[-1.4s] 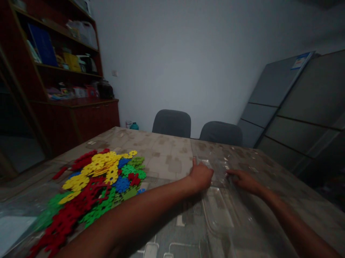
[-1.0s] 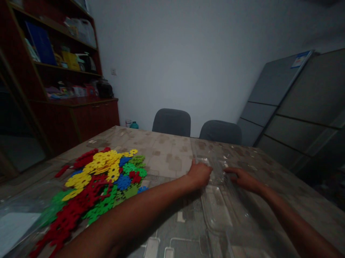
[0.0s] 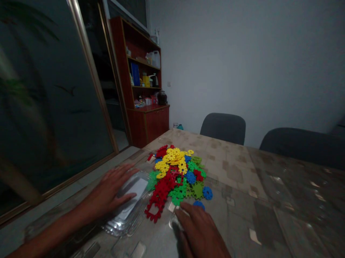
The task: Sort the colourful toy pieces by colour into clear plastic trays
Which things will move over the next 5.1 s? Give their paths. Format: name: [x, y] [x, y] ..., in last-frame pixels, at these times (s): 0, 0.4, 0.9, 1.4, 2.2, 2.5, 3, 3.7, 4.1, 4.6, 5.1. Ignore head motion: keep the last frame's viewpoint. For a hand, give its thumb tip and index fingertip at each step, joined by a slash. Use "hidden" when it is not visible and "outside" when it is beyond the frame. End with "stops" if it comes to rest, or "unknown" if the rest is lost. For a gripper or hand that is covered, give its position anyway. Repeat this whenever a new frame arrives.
pile of colourful toy pieces: [175, 178] [174, 175] [177, 181] [179, 180] [180, 181] [185, 187] [201, 214] [210, 209] [194, 197] [194, 197] [190, 194]
clear tray with white label: [128, 199] [126, 195] [121, 195] [119, 192] hidden hidden [123, 182] stops
left hand: [134, 194]/[138, 172] [132, 204]/[138, 182] [126, 187]/[132, 174] [134, 176]/[138, 172] [183, 154]/[182, 153] [197, 164]/[196, 161] [224, 207]/[230, 202] [208, 253]/[214, 200] [165, 189]/[175, 170] [158, 169]/[160, 159] [180, 195]/[190, 183]
right hand: [175, 222]/[167, 201] [162, 173]/[161, 167] [172, 176]/[172, 177] [161, 180]/[161, 172] [205, 168]/[207, 162] [212, 169]/[210, 166] [231, 177]/[237, 188] [205, 174]/[208, 180] [198, 155]/[200, 152] [169, 154]/[171, 149] [191, 179]/[190, 180]

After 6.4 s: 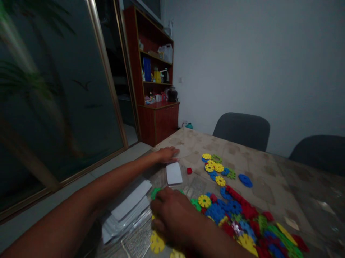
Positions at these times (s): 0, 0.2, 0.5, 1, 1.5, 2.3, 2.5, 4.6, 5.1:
pile of colourful toy pieces: [224, 219] [225, 216] [224, 219] [224, 219] [224, 219] [224, 219] [224, 219] outside outside
clear tray with white label: [131, 200] [131, 200] [131, 200] [133, 191] [143, 172] [140, 168] [145, 173] stops
large clear tray with white label: [127, 221] [127, 221] [127, 221] [142, 210] [139, 183] [142, 177] [120, 204] [128, 212] [128, 212]
right hand: [152, 225]/[155, 213] [151, 227]/[151, 205] [171, 217]/[165, 211] [174, 203]/[164, 200] [155, 220]/[155, 204] [198, 187]/[197, 187] [210, 171]/[211, 175] unknown

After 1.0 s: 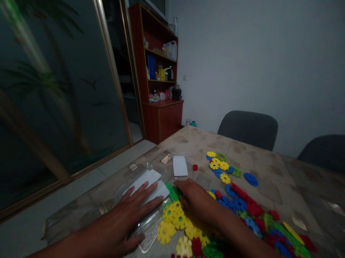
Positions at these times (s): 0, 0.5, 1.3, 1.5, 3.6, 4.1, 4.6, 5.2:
pile of colourful toy pieces: [229, 214] [229, 214] [229, 214] [229, 214] [240, 256] [260, 255] [257, 251] [228, 225]
clear tray with white label: [141, 185] [150, 168] [147, 164] [151, 168] stops
large clear tray with white label: [151, 202] [147, 177] [150, 172] [130, 196] [136, 202] stops
yellow toy disc: hidden hidden hidden hidden [231, 165] [231, 165] [231, 165] [223, 162]
left hand: [139, 242]/[161, 202] [146, 190]/[156, 180] [142, 172]/[147, 154] [121, 215]/[138, 178] outside/[189, 224] outside/[277, 255] unknown
right hand: [180, 198]/[170, 195] [162, 213]/[162, 199] [203, 184]/[202, 184] [215, 168]/[216, 172] unknown

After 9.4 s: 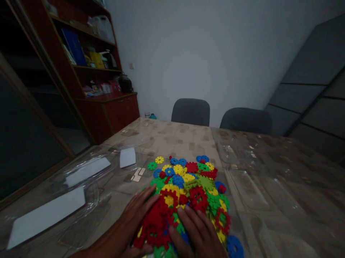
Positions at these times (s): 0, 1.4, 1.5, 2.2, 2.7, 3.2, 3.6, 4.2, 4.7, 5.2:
pile of colourful toy pieces: [183, 201] [184, 197] [184, 198] [188, 195] [188, 189] stops
left hand: [151, 249]/[155, 200] [168, 194]/[173, 179] [169, 201]/[176, 185] [165, 203]/[177, 202] [171, 222]/[184, 218] [187, 219]/[191, 225] [180, 225]/[190, 228] [178, 257]/[181, 254] [175, 220]/[181, 215] [173, 248]/[189, 224]
right hand: [181, 232]/[171, 224] [216, 214]/[209, 198] [212, 219]/[205, 202] [199, 234]/[191, 215] [209, 220]/[201, 201] [215, 245]/[199, 205] [211, 238]/[199, 210] [210, 224]/[205, 228] [199, 249]/[184, 233] outside/[189, 251]

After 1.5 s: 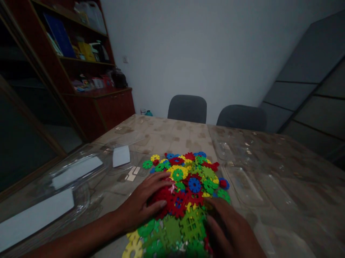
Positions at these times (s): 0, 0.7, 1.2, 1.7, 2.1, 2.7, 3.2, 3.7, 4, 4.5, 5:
pile of colourful toy pieces: [181, 197] [184, 194] [184, 188] stops
red square frame piece: hidden hidden hidden hidden hidden hidden hidden hidden [166, 197] [141, 203] [115, 209]
left hand: [165, 201]/[172, 184] [160, 203]/[173, 202] [167, 222]/[180, 218] [183, 219]/[187, 224] [176, 226]/[186, 228] outside/[177, 255] [171, 220]/[177, 215] [169, 248]/[185, 223] [158, 205]/[176, 191] [155, 205]/[159, 206] [148, 254]/[154, 234]
right hand: [208, 217]/[201, 201] [195, 232]/[187, 214] [205, 218]/[197, 200] [211, 243]/[195, 203] [207, 235]/[195, 208] [206, 223]/[202, 227] [195, 247]/[180, 232] outside/[185, 250] outside/[184, 223] [172, 250]/[162, 218] [184, 236]/[169, 215]

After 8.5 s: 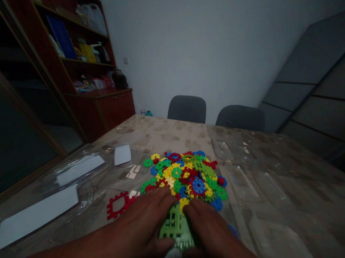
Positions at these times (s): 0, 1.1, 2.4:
green square lattice piece: [171, 223] [244, 177] [231, 169]
green square toy piece: [186, 231] [266, 174] [236, 168]
left hand: [167, 243]/[179, 210] [246, 183]/[243, 165] [199, 158]/[202, 156]
right hand: [189, 256]/[181, 214] [272, 183]/[266, 173] [245, 171]/[235, 166]

